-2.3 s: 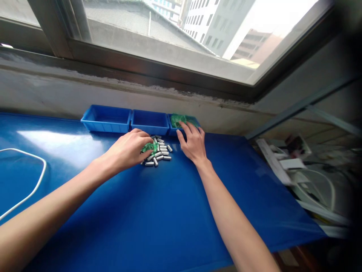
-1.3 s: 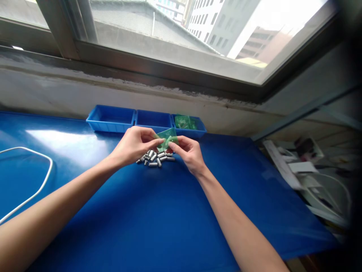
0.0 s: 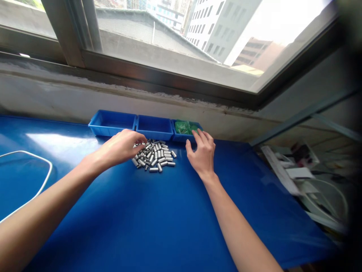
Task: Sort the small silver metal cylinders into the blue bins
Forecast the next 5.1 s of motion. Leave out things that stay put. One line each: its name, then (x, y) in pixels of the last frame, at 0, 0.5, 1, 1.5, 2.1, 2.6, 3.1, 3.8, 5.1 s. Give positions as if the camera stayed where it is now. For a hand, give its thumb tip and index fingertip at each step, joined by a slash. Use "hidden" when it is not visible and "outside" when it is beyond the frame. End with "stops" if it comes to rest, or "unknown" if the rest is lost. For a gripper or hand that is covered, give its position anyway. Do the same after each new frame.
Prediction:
left hand: (144, 145)/(146, 145) (144, 150)/(147, 146) (151, 153)/(154, 151) (143, 153)/(145, 152) (138, 154)/(138, 159) (139, 155)/(140, 159) (140, 155)/(143, 158) (140, 156)/(148, 158) (128, 123)/(128, 121)
right hand: (189, 141)/(191, 131) (186, 142)/(187, 132) (186, 141)/(194, 128) (164, 151)/(162, 145) (157, 149)/(155, 147) (158, 148)/(155, 151) (158, 148)/(156, 152) (159, 148)/(156, 153) (156, 150)/(155, 152)

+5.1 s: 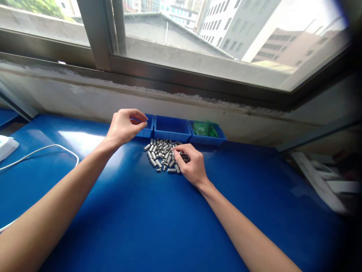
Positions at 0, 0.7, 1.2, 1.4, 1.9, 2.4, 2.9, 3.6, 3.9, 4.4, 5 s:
small metal cylinder: hidden hidden hidden hidden hidden hidden hidden hidden hidden (169, 144) (150, 124)
left hand: (148, 124)/(148, 122) (157, 147)/(160, 149) (157, 148)/(163, 146) (157, 147)/(163, 146) (155, 146)/(162, 143) (154, 146)/(161, 143) (156, 147)/(163, 145) (158, 148)/(165, 144) (164, 147)/(167, 141) (171, 149)/(169, 141) (153, 127)/(150, 124)

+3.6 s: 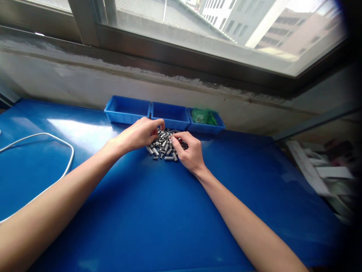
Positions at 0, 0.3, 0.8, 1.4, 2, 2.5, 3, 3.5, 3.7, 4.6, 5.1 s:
small metal cylinder: hidden hidden (167, 131) (147, 109) hidden hidden hidden hidden hidden hidden hidden
left hand: (156, 136)/(163, 132) (162, 134)/(165, 128) (169, 136)/(167, 129) (150, 113)/(146, 110) (154, 126)/(157, 126) (157, 130)/(163, 126) (168, 137)/(169, 135) (135, 104)/(135, 101) (146, 113)/(149, 111) (160, 128)/(162, 129) (162, 122)/(158, 122)

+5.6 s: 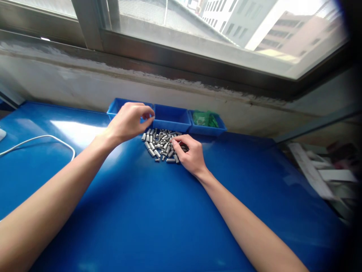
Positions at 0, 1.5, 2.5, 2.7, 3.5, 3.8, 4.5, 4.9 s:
left hand: (152, 120)/(153, 120) (146, 110)/(143, 109) (159, 141)/(166, 142) (157, 140)/(166, 141) (161, 137)/(165, 134) (164, 132)/(164, 128) (156, 146)/(162, 147) (156, 145)/(163, 147)

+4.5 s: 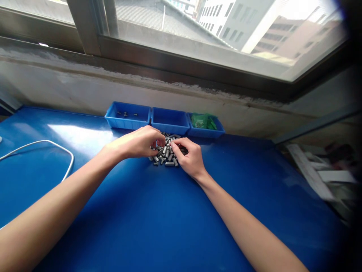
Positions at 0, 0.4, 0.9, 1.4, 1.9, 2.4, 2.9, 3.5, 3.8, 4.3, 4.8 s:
small metal cylinder: hidden hidden hidden hidden hidden hidden hidden (164, 128) (152, 116) hidden hidden
left hand: (154, 150)/(161, 150) (155, 148)/(162, 150) (155, 149)/(162, 151) (165, 132)/(163, 129) (141, 114)/(141, 114) (158, 146)/(163, 147) (157, 141)/(163, 140) (167, 132)/(163, 128) (154, 117)/(150, 116) (150, 132)/(151, 132) (152, 146)/(154, 149)

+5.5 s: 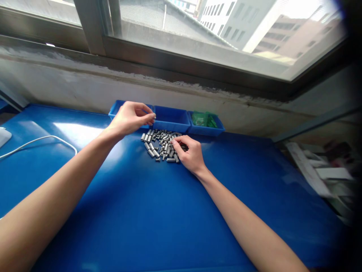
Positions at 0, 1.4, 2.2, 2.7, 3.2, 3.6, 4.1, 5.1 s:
left hand: (159, 117)/(154, 119) (155, 138)/(158, 141) (155, 140)/(160, 138) (156, 139)/(164, 138) (152, 141)/(159, 142) (154, 141)/(159, 141) (153, 139)/(157, 142) (135, 110)/(133, 110)

